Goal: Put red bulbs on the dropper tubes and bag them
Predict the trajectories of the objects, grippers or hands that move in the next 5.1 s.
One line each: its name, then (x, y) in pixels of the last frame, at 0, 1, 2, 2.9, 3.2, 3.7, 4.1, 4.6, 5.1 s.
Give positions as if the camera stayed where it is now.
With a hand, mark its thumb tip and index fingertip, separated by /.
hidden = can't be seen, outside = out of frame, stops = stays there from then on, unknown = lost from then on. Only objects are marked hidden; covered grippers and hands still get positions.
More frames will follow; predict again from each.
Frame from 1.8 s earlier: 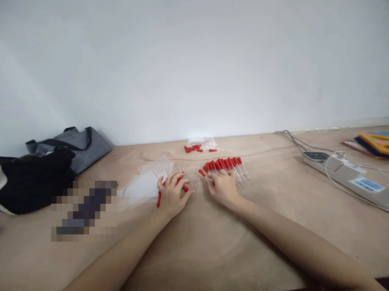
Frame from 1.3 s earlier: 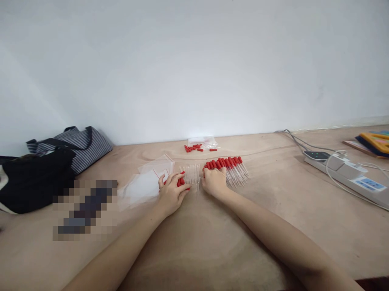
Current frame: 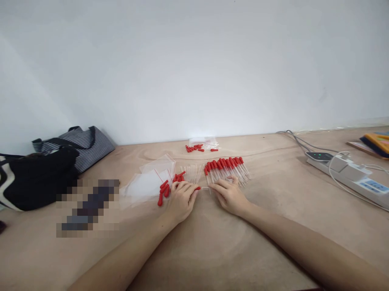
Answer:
red rubber bulb: (198, 188) (199, 196) (197, 193) (204, 171) stops
clear dropper tube: (207, 188) (207, 194) (207, 192) hidden hidden hidden (210, 180) stops
red rubber bulb: hidden hidden hidden (173, 188) (173, 189) (176, 185) (190, 185) (197, 197) (197, 192)
clear dropper tube: hidden hidden hidden hidden hidden hidden (211, 182) (212, 196) (210, 191)
left hand: (197, 191)/(200, 190) (202, 196)/(203, 198) (198, 193)/(199, 194) (180, 187)/(174, 186) (179, 186)/(174, 185) (180, 184)/(177, 185) (186, 185)/(186, 186) (201, 200)/(201, 195) (197, 193)/(198, 192)
right hand: (217, 190)/(208, 188) (215, 195)/(207, 196) (215, 191)/(211, 193) (209, 175)/(209, 173) (201, 175)/(202, 176) (202, 174)/(200, 174) (213, 183)/(214, 185) (218, 200)/(222, 197) (215, 191)/(217, 193)

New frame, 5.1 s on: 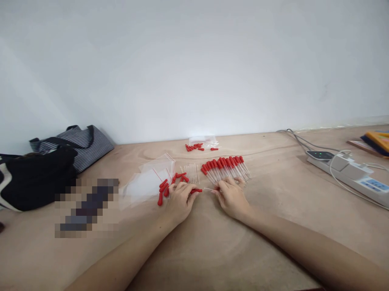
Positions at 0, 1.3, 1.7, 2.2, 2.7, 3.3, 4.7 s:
red rubber bulb: (197, 191) (199, 197) (198, 195) (193, 196) (200, 168) (198, 166) (198, 166)
clear dropper tube: (210, 190) (207, 196) (206, 194) (205, 196) (206, 176) hidden (203, 177)
red rubber bulb: hidden hidden hidden hidden hidden (179, 181) (196, 192)
left hand: (197, 192)/(199, 191) (203, 197)/(203, 200) (202, 195)/(202, 195) (199, 196)/(198, 197) (184, 186)/(181, 176) (182, 183)/(178, 184) (196, 192)/(197, 192)
right hand: (216, 190)/(217, 192) (210, 195)/(209, 199) (207, 193)/(206, 198) (210, 196)/(209, 200) (206, 176)/(209, 183) (199, 171)/(201, 172) (217, 192)/(218, 194)

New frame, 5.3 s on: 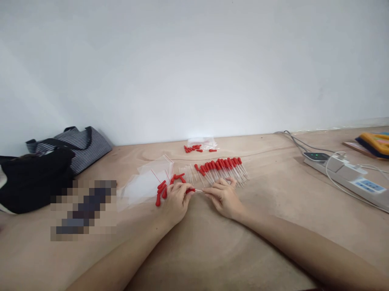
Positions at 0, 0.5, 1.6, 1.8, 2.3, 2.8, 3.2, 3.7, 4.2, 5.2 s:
red rubber bulb: (191, 190) (194, 196) (191, 187) (200, 172) (197, 169) stops
clear dropper tube: (202, 191) (204, 195) (204, 191) (206, 180) (205, 180) stops
red rubber bulb: hidden hidden hidden hidden hidden (181, 183) (190, 191) (192, 196) (195, 191) (195, 196)
left hand: (192, 191)/(194, 191) (197, 196)/(198, 198) (193, 194)/(190, 181) (181, 190)/(176, 182) (176, 183)/(182, 179) (183, 183)/(185, 181) (186, 193)/(190, 190) (192, 196)/(195, 194) (194, 193)/(197, 193) (197, 196)/(198, 199)
right hand: (208, 194)/(202, 193) (209, 195)/(206, 197) (208, 192)/(207, 193) (206, 180)/(205, 179) (198, 174)/(199, 175) (197, 172)/(195, 173) (220, 192)/(221, 194) (215, 198)/(219, 195) (214, 189)/(214, 193) (210, 197)/(204, 197)

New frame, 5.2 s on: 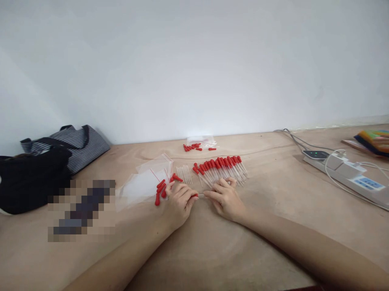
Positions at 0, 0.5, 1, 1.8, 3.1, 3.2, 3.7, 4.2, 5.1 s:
red rubber bulb: (194, 196) (197, 198) (195, 193) (193, 172) hidden hidden (194, 171) stops
clear dropper tube: (203, 195) (203, 197) (202, 192) (201, 180) hidden hidden (202, 180) stops
red rubber bulb: hidden hidden hidden (168, 188) (166, 189) (165, 188) (191, 196) (194, 192) (194, 196)
clear dropper tube: hidden hidden hidden hidden hidden hidden (212, 192) (209, 192) (203, 196)
left hand: (196, 195)/(197, 198) (198, 197)/(199, 200) (197, 192)/(197, 195) (175, 183)/(173, 175) (171, 184)/(165, 189) (171, 183)/(167, 188) (192, 197)/(192, 195) (194, 193)/(196, 194) (197, 197)/(198, 198)
right hand: (209, 196)/(203, 196) (205, 196)/(205, 201) (204, 193)/(203, 198) (201, 176)/(204, 179) unknown

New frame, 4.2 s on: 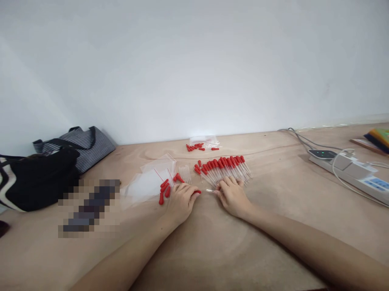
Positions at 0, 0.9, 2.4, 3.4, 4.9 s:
red rubber bulb: (198, 192) (197, 196) (197, 175) hidden (192, 176)
clear dropper tube: (212, 192) (206, 196) (207, 182) hidden (200, 185)
red rubber bulb: hidden hidden hidden (180, 182) (195, 188)
left hand: (197, 193)/(199, 194) (200, 196)/(201, 198) (192, 188)/(190, 179) (182, 183)/(182, 183) (195, 191)/(200, 186)
right hand: (216, 191)/(218, 193) (211, 197)/(209, 198) (212, 184)/(211, 187) (190, 173)/(192, 172) (217, 191)/(213, 192)

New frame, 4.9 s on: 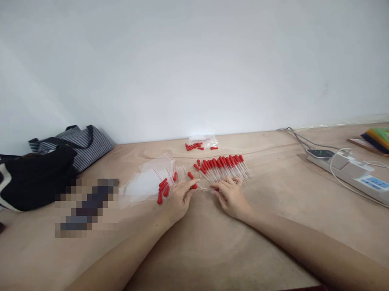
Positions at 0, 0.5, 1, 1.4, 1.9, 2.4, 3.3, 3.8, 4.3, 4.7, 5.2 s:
red rubber bulb: (190, 175) (190, 175) (190, 175) (190, 175) (190, 175) (190, 175) (190, 175) (190, 175) (190, 175) (194, 168) (194, 168)
red rubber bulb: (194, 187) (191, 194) (196, 191) (199, 192) (199, 194) (200, 197) (194, 195) (194, 188) hidden hidden hidden
clear dropper tube: (207, 189) (207, 191) (207, 191) (207, 193) (206, 195) (206, 198) (204, 195) (207, 192) hidden hidden hidden
left hand: (194, 190)/(199, 185) (192, 197)/(195, 192) (196, 193)/(198, 193) (198, 192)/(201, 192) (199, 192)/(205, 192) (200, 196)/(204, 197) (202, 195)/(201, 191) (196, 192)/(194, 183) (210, 196)/(201, 187) (198, 189)/(197, 187) (186, 188)/(187, 182)
right hand: (215, 190)/(212, 191) (215, 192)/(211, 193) (214, 194)/(209, 193) (213, 196)/(208, 195) (214, 197)/(209, 196) (214, 199)/(207, 198) (205, 194)/(203, 201) (207, 192)/(209, 195) (196, 173)/(199, 177) (204, 173)/(208, 176) (203, 176)/(206, 181)

